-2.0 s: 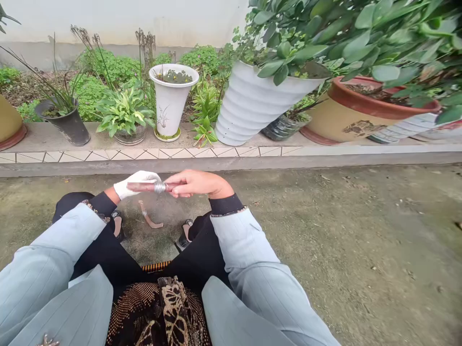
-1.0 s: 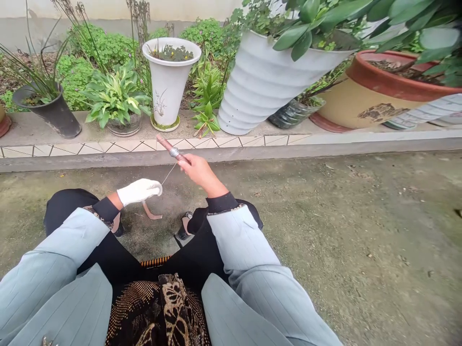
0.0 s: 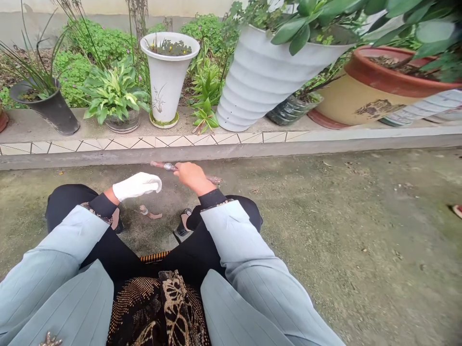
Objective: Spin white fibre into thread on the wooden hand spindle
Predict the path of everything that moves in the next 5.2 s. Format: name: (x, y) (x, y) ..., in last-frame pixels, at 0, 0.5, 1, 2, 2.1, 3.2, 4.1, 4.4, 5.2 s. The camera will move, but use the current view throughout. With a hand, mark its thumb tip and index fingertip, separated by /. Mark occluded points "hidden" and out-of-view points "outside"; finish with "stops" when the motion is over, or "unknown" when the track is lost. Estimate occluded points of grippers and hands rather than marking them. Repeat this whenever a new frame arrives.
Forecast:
straight wooden spindle wound with thread: (170, 167) (157, 170) (165, 183) (158, 201) (158, 202) (155, 198) (155, 200) (178, 151) (165, 169)
curved wooden stick: (148, 213) (142, 205) (150, 202) (140, 198) (139, 198) (136, 194) (139, 197) stops
left hand: (161, 188)/(158, 193) (152, 176)/(151, 180) (154, 179)/(153, 183) (152, 180)/(151, 184) (151, 179)/(150, 183) (149, 173)/(149, 177) (148, 173)/(149, 176) (158, 183)/(158, 187) (153, 176)/(154, 181)
right hand: (175, 173)/(177, 172) (164, 179)/(163, 181) (171, 187)/(171, 187) (167, 202)/(164, 203) (169, 204)/(164, 205) (167, 202)/(159, 204) (166, 204)/(162, 206) (181, 161)/(179, 163) (172, 178)/(169, 179)

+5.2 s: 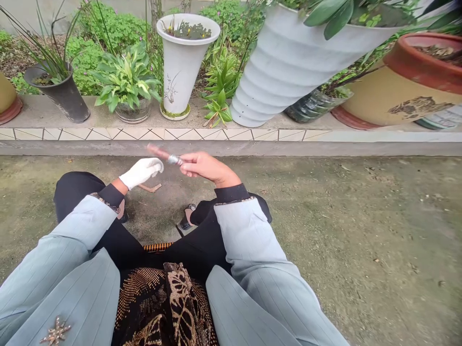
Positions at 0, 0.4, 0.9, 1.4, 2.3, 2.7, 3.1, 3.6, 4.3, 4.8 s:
straight wooden spindle wound with thread: (174, 160) (183, 155) (167, 184) (189, 149) (186, 145) (170, 182) (170, 181) (185, 166) (195, 147) (166, 187)
curved wooden stick: (148, 188) (148, 189) (149, 190) (146, 201) (149, 206) (148, 208) (149, 206) (148, 209) (151, 205) (154, 203)
left hand: (161, 167)/(161, 172) (169, 182)/(167, 184) (159, 167)/(159, 171) (170, 184)/(168, 184) (164, 171)/(165, 171) (163, 179)/(161, 178) (168, 176)/(167, 180) (170, 184)/(169, 184) (170, 180)/(170, 180) (156, 164)/(157, 167)
right hand: (180, 170)/(177, 171) (186, 162)/(187, 163) (178, 189)/(172, 190) (192, 156)/(191, 155) (186, 155)/(185, 156) (176, 185)/(176, 185) (180, 188)/(178, 191) (189, 172)/(191, 171) (195, 154)/(196, 157) (176, 192)/(173, 193)

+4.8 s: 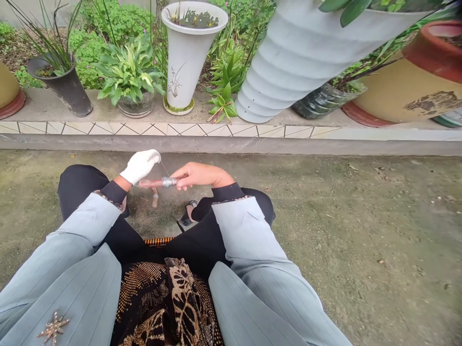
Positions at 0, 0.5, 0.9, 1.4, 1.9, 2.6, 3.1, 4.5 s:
straight wooden spindle wound with thread: (168, 182) (168, 187) (167, 191) (188, 155) (175, 190) (185, 155) (179, 168) (196, 145)
curved wooden stick: (155, 198) (156, 196) (152, 187) (159, 194) (156, 204) (155, 204) (154, 205) (157, 199)
left hand: (159, 159)/(159, 162) (173, 177)/(172, 180) (161, 165)/(162, 168) (173, 182)/(173, 187) (161, 167)/(162, 171) (167, 178)/(165, 182) (167, 176)/(165, 182) (169, 185)/(168, 189)

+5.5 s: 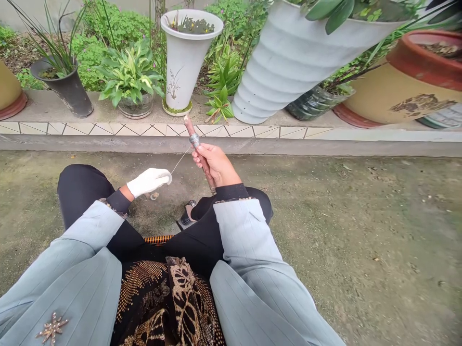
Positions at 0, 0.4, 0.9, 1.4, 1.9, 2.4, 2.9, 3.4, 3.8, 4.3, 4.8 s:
straight wooden spindle wound with thread: (196, 141) (183, 174) (187, 158) (182, 153) (180, 175) (186, 157) (178, 169) (176, 179) (174, 178) (179, 173) (176, 173)
curved wooden stick: (153, 196) (155, 201) (155, 197) (143, 203) (147, 206) (165, 204) (159, 204) stops
left hand: (169, 179)/(168, 184) (169, 187)/(167, 192) (166, 171)/(165, 177) (171, 188)/(169, 193) (165, 172)/(163, 178) (167, 184)/(166, 189) (160, 169)/(160, 175) (166, 185)/(163, 189) (168, 178)/(167, 183) (167, 182)/(165, 187) (167, 176)/(165, 182)
right hand: (191, 145)/(193, 150) (186, 178)/(187, 181) (188, 167)/(187, 169) (184, 160)/(182, 163) (183, 180)/(178, 181) (187, 162)/(188, 164) (179, 178)/(178, 180) (178, 183)/(182, 186) (178, 184)/(179, 185) (181, 176)/(186, 179) (178, 179)/(181, 182)

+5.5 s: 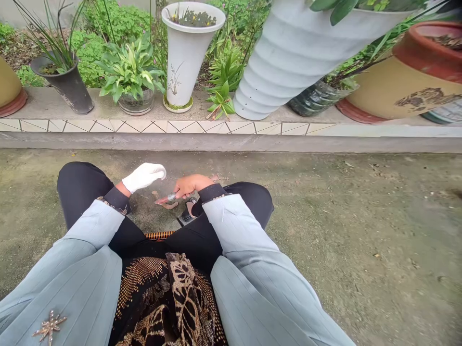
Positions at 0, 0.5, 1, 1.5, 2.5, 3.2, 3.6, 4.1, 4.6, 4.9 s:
straight wooden spindle wound with thread: (173, 197) (192, 145) (175, 194) (191, 145) (189, 148) (171, 197) (198, 139) (173, 193) (188, 143) (178, 162)
curved wooden stick: (162, 203) (164, 201) (157, 201) (162, 196) (153, 200) (160, 193) (161, 201) (148, 200) (154, 196) (157, 197)
left hand: (164, 174)/(163, 180) (168, 174)/(167, 180) (167, 179)/(165, 184) (168, 175)/(167, 181) (169, 173)/(168, 179) (166, 174)/(164, 179) (175, 182)/(174, 188) (158, 169)/(158, 171) (163, 166)/(166, 168) (167, 176)/(165, 174)
right hand: (176, 198)/(180, 199) (192, 150)/(192, 156) (179, 196)/(184, 198) (190, 149)/(191, 154) (188, 155)/(189, 160) (179, 200)/(179, 200) (194, 141)/(196, 149) (177, 196)/(179, 197) (188, 146)/(184, 151) (179, 169)/(183, 172)

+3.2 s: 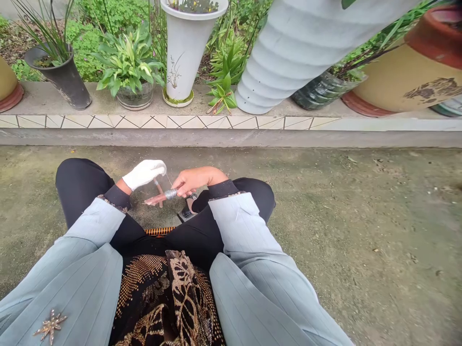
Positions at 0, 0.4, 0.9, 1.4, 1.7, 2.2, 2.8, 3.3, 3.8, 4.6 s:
straight wooden spindle wound with thread: (171, 193) (199, 134) (173, 190) (188, 138) (178, 158) (186, 151) (176, 188) (185, 146) (182, 157) (193, 142)
curved wooden stick: (160, 189) (161, 197) (148, 197) (154, 193) (157, 193) (155, 193) (158, 194) (157, 193) (161, 192) (162, 191)
left hand: (166, 170)/(164, 175) (174, 179)/(173, 185) (157, 165)/(157, 167) (162, 163)/(165, 165) (167, 172)/(165, 171) (168, 167)/(170, 172) (165, 173)/(164, 171) (163, 164)/(166, 168) (168, 174)/(167, 173) (169, 175)/(168, 175)
right hand: (179, 196)/(179, 196) (194, 136)/(196, 144) (177, 193)/(179, 193) (188, 142)/(184, 146) (179, 165)/(183, 169) (187, 155)/(185, 160) (180, 191)/(183, 192) (184, 150)/(184, 155) (184, 162)/(187, 163) (193, 149)/(193, 154)

